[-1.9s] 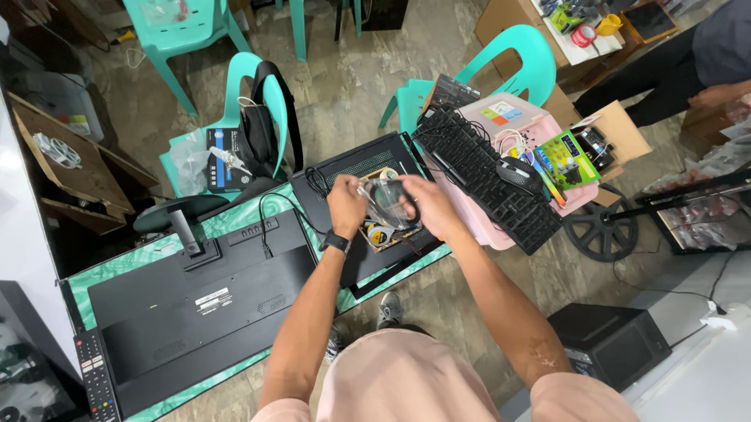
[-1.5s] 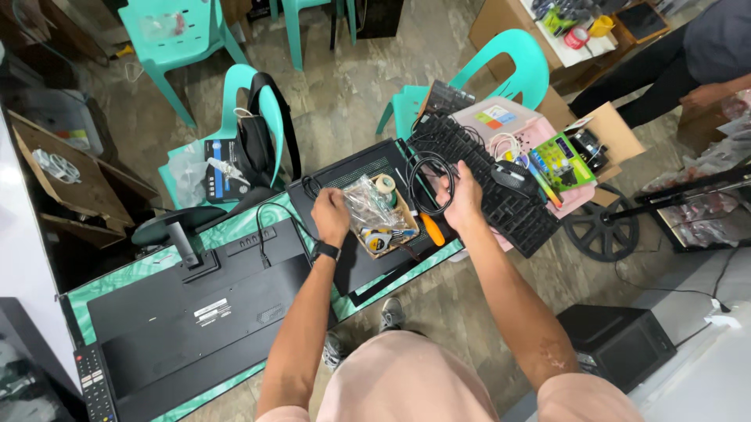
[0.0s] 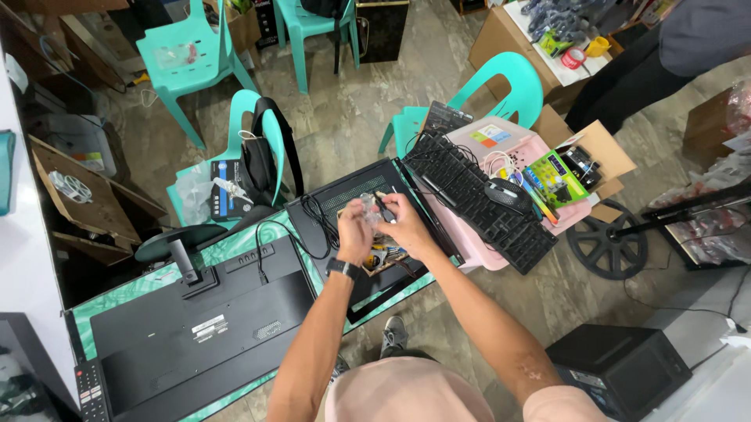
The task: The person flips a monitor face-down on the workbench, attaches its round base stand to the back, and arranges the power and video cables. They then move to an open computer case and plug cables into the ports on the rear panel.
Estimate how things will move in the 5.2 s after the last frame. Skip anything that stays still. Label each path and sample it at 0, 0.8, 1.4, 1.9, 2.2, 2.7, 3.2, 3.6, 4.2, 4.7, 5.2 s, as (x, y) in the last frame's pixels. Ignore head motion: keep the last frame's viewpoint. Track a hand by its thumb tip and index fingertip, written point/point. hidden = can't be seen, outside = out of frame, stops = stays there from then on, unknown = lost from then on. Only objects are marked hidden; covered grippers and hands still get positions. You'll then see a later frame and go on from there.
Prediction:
coiled black video cable: (386, 211) (393, 212) (396, 210) (397, 208) (392, 213) (401, 209) (408, 203) (427, 201) (416, 208) (406, 207) (399, 194)
small clear plastic bag: (368, 212) (376, 214) (382, 226) (383, 218) (377, 218) (381, 218) (374, 206) (350, 207) (362, 205) hidden hidden
left hand: (357, 195)/(363, 188) (377, 209)/(377, 205) (382, 216)/(383, 212) (387, 222)/(384, 205) (375, 210)/(376, 209) (375, 211)/(373, 201) (371, 198)/(370, 195) (344, 199)/(342, 191) (362, 204)/(360, 199) (374, 226)/(363, 215) (391, 192)/(388, 189)
right hand: (367, 223)/(378, 192) (379, 215)/(378, 198) (384, 217)/(382, 197) (386, 214)/(382, 197) (376, 221)/(372, 205) (382, 212)/(382, 205) (394, 200)/(394, 191) (417, 200)/(417, 191) (403, 205)/(402, 198) (399, 206)/(396, 199) (406, 198)/(401, 183)

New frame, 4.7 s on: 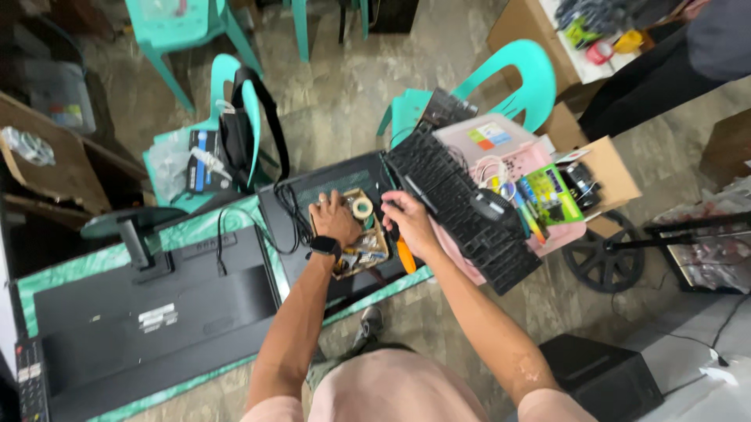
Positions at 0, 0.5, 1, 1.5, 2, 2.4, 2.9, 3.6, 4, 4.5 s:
coiled black video cable: (388, 205) (383, 190) (362, 193) (352, 199) (325, 214) (311, 216) (278, 228) (273, 247) (276, 223) (265, 241)
left hand: (355, 219)/(345, 206) (373, 188)/(372, 183) (360, 191)/(359, 183) (348, 206)/(348, 186) (318, 211)/(312, 203) (293, 232)/(286, 231) (256, 254)/(252, 241) (252, 258)/(254, 256) (256, 234)/(267, 240) (247, 249)/(250, 245)
right hand: (381, 204)/(378, 196) (389, 196)/(386, 179) (365, 208)/(367, 193) (355, 204)/(359, 195) (322, 237)/(321, 216) (297, 244)/(304, 224) (274, 258)/(279, 238) (268, 263)/(269, 252) (266, 257)/(272, 237) (268, 259)/(273, 246)

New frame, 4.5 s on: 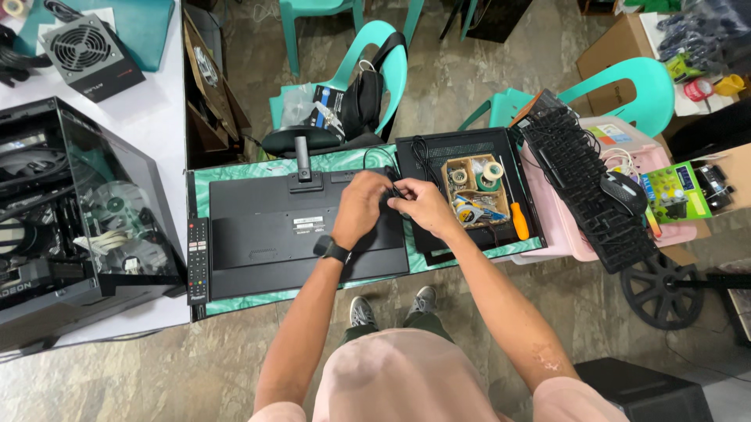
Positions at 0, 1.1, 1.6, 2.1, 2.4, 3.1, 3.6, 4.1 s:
coiled black video cable: (393, 185) (404, 184) (400, 190) (404, 191) (405, 200) (403, 192) (403, 189) (407, 199)
left hand: (381, 188)/(386, 184) (392, 192)/(391, 184) (385, 190)/(391, 189) (395, 196)/(396, 190) (387, 206)/(399, 198) (392, 185)/(396, 189) (391, 186)/(392, 185) (399, 189)/(408, 189)
right hand: (389, 204)/(392, 194) (396, 205)/(402, 189) (398, 203)/(398, 193) (399, 206)/(402, 192) (401, 211)/(401, 207) (400, 207)/(404, 191) stops

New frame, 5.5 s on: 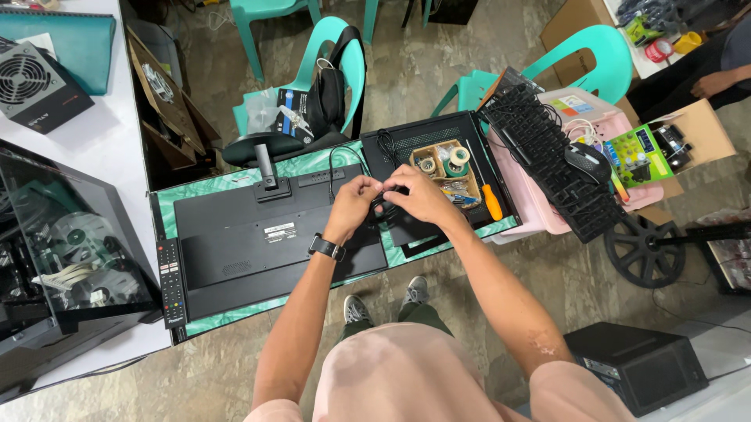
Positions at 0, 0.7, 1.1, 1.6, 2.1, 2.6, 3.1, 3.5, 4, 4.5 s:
coiled black video cable: (379, 204) (353, 174) (348, 170) (362, 178) (380, 172) (383, 194) (381, 183) stops
left hand: (381, 182)/(384, 187) (387, 183)/(383, 179) (375, 187)/(369, 174) (336, 167)/(352, 163) (329, 157)/(366, 165) (369, 172)/(369, 173) (390, 190)/(386, 173) (388, 185)/(378, 171) (389, 197)/(381, 183) (389, 191)/(384, 174)
right hand: (387, 198)/(386, 190) (393, 180)/(392, 184) (392, 173)/(393, 175) (445, 164)/(444, 164) (411, 182)/(402, 177) (400, 187)/(397, 186) (393, 181)/(399, 183) (394, 186)/(393, 181) stops

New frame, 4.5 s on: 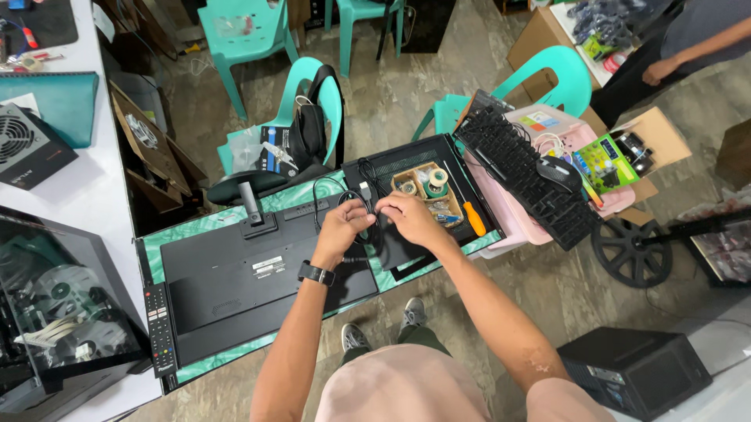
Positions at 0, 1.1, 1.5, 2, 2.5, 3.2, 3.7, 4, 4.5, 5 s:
coiled black video cable: (363, 213) (364, 211) (361, 199) (359, 200) (360, 200) (358, 189) (348, 189) (363, 194) (365, 194) (338, 203)
left hand: (374, 216)/(368, 200) (377, 222)/(371, 208) (377, 212)/(371, 199) (377, 215)/(366, 195) (377, 209)/(368, 191) (379, 210)/(371, 198) (368, 208)/(357, 186) (366, 210)/(364, 197) (367, 208)/(366, 195) (335, 227)/(340, 210)
right hand: (379, 209)/(375, 208) (380, 219)/(381, 215) (385, 203)/(382, 214) (382, 211)/(383, 208) (386, 204)/(377, 199) (384, 202)/(386, 206) (390, 199)/(389, 202) (428, 175)/(426, 176) (399, 191)/(399, 184) (353, 227)/(348, 216)

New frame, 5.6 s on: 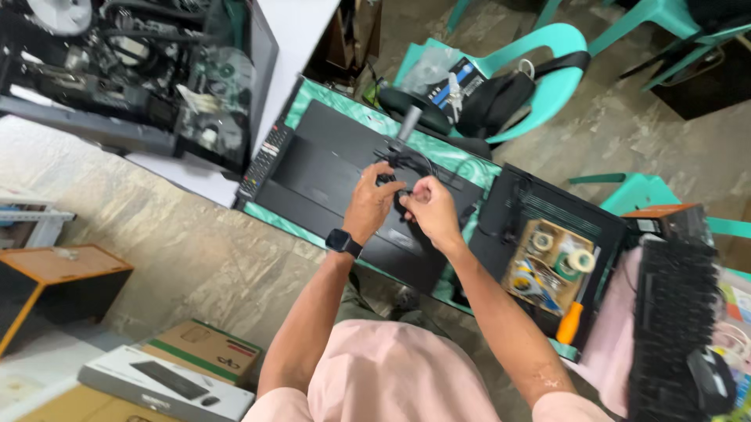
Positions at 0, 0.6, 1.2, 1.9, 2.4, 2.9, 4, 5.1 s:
coiled black video cable: (402, 182) (380, 142) (389, 148) (382, 151) (375, 142) (359, 137) (344, 134) (373, 127)
left hand: (391, 192)/(403, 182) (331, 171)/(347, 172) (333, 183)/(347, 183) (361, 221)/(367, 196) (365, 162)/(365, 158) (319, 111)/(325, 115) (337, 103)/(338, 102) (336, 237)/(361, 176)
right hand: (398, 195)/(412, 190) (366, 160)/(363, 148) (365, 176)/(362, 154) (377, 185)/(378, 169) (370, 174)/(367, 157) (374, 175)/(374, 149) (376, 167)/(366, 154) (368, 157)/(368, 165)

